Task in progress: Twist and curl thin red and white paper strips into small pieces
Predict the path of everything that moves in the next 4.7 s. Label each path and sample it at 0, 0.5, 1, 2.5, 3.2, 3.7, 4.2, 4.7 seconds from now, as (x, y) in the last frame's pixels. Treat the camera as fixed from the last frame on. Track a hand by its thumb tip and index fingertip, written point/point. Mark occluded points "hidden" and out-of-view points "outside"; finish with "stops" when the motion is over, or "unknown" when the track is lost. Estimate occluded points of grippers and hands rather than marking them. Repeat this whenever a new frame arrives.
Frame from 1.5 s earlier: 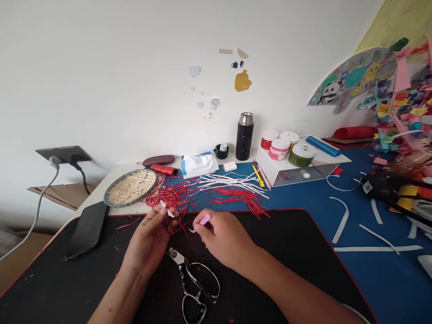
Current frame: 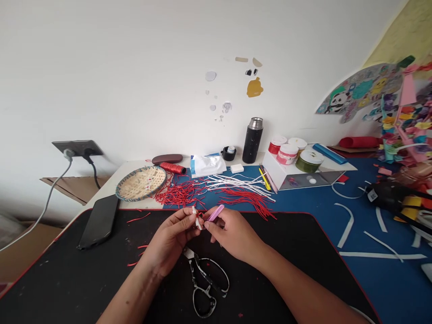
pink tweezers: (214, 215) (213, 221) (215, 216) (213, 230) (214, 214) (214, 218) (212, 219) (210, 221)
small red and white twisted paper piece: (197, 218) (193, 216) (189, 212) (194, 216) (198, 222) (199, 224) (196, 226) (196, 230)
left hand: (198, 216)/(197, 214) (193, 213)/(193, 210) (188, 211)/(188, 207) (197, 217)/(194, 210) (203, 223)/(200, 220) (203, 225)/(200, 220) (204, 234)/(199, 224) (205, 236)/(201, 229)
right hand: (206, 224)/(201, 223) (210, 229)/(210, 230) (206, 217)/(201, 216) (200, 231)/(196, 226) (197, 226)/(202, 234) (199, 223)/(210, 233) (200, 226)/(214, 233) (199, 230)/(213, 236)

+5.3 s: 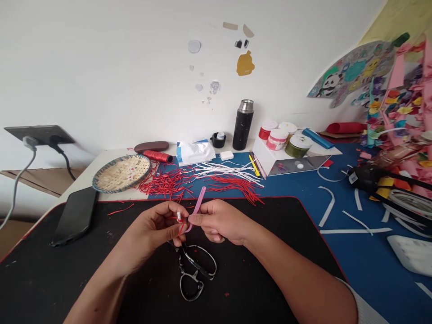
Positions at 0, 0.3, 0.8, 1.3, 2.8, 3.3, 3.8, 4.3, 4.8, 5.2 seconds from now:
pink tweezers: (196, 208) (192, 207) (183, 199) (189, 209) (196, 251) (199, 247) (199, 249) (196, 247) (193, 228) (196, 210)
small red and white twisted paper piece: (180, 221) (174, 217) (165, 210) (167, 211) (176, 214) (176, 215) (175, 214) (175, 211) (172, 202) (176, 205)
left hand: (189, 225)/(187, 220) (186, 221)/(181, 215) (177, 216)/(172, 211) (178, 217)/(173, 212) (182, 213)/(182, 216) (182, 209)/(179, 221) (180, 216)/(181, 220) (184, 211)/(182, 220) (182, 204)/(180, 206) (182, 204)/(185, 204)
right hand: (184, 219)/(197, 224) (183, 213)/(193, 223) (183, 219)/(182, 205) (184, 218)/(179, 212) (176, 234)/(187, 243) (179, 227)/(188, 241) (180, 229)/(187, 243) (180, 223)/(188, 239) (187, 222)/(179, 213) (188, 212)/(182, 211)

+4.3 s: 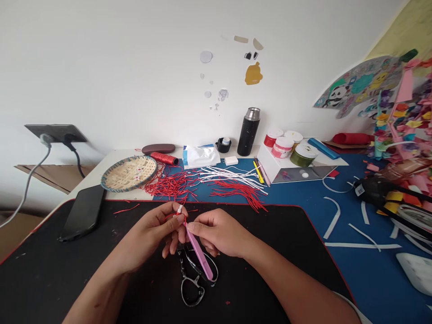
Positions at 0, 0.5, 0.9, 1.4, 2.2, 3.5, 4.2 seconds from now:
pink tweezers: (199, 251) (196, 232) (200, 214) (200, 213) (205, 206) (197, 212) (191, 216)
small red and white twisted paper piece: (180, 213) (178, 205) (182, 207) (182, 210) (184, 217) (182, 223) (176, 217)
left hand: (189, 214)/(186, 223) (188, 207)/(185, 209) (188, 207)/(190, 208) (185, 207)/(188, 206) (191, 215)/(191, 217) (191, 226)/(191, 220) (181, 218)/(182, 212)
right hand: (185, 226)/(192, 242) (191, 226)/(184, 216) (193, 216)/(187, 214) (192, 217)/(185, 215) (192, 215)/(198, 222) (190, 214)/(197, 228) (189, 220)/(187, 215)

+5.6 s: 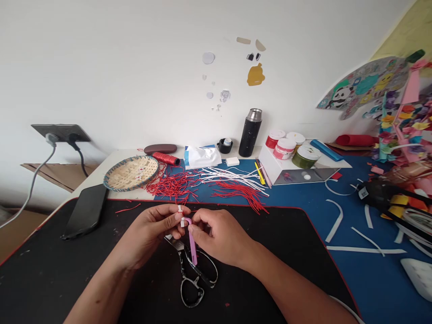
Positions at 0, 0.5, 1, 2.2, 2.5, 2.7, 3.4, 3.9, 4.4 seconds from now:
pink tweezers: (192, 243) (188, 253) (189, 255) (202, 265) (204, 262) (205, 262) (201, 254) (223, 266) (223, 303)
left hand: (185, 215)/(188, 212) (185, 216)/(188, 213) (185, 214)/(188, 212) (186, 222)/(191, 217) (187, 223)/(191, 218) (187, 224)/(191, 217) (186, 220)/(189, 218) (184, 212)/(185, 210) (187, 212)/(185, 209)
right hand: (190, 228)/(192, 234) (185, 231)/(187, 236) (180, 226)/(186, 232) (184, 235)/(191, 243) (184, 236)/(192, 243) (185, 234)/(192, 245) (186, 221)/(190, 237) (189, 221)/(187, 228) (192, 217)/(191, 219)

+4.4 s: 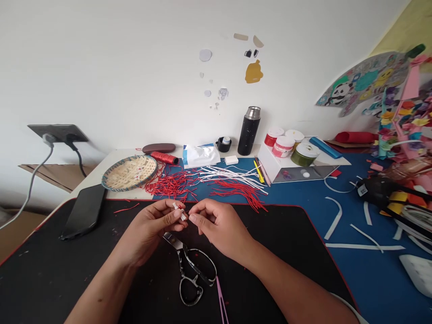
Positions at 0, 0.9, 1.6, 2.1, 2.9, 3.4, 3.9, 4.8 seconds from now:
small red and white twisted paper piece: (180, 212) (187, 216) (188, 217) (189, 217) (188, 218) (188, 216) (191, 217) (188, 209)
left hand: (185, 212)/(183, 208) (192, 216)/(187, 215) (194, 218)/(187, 216) (194, 216)/(188, 215) (193, 216)/(190, 216) (192, 215)/(192, 214) (194, 214)/(194, 214) (185, 207)/(186, 206)
right hand: (190, 216)/(189, 218) (190, 217)/(190, 217) (191, 218)/(191, 218) (192, 219)/(191, 220) (192, 219)/(191, 222) (189, 217)/(191, 215) (195, 211)/(198, 216) (197, 201)/(203, 208)

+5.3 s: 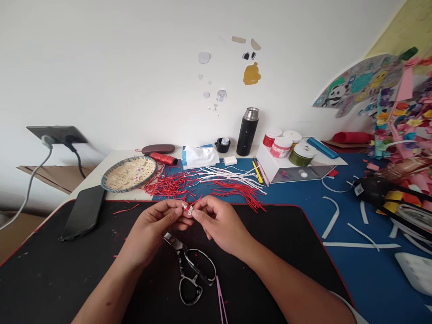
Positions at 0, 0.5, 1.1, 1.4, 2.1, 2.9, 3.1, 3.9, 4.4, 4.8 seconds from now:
left hand: (188, 209)/(187, 208) (189, 210)/(187, 213) (191, 215)/(188, 216) (187, 214)/(185, 216) (192, 217)/(187, 219) (187, 209)/(186, 213) (188, 210)/(187, 213) (191, 211)/(188, 213) (191, 212)/(189, 214) (185, 209)/(183, 208)

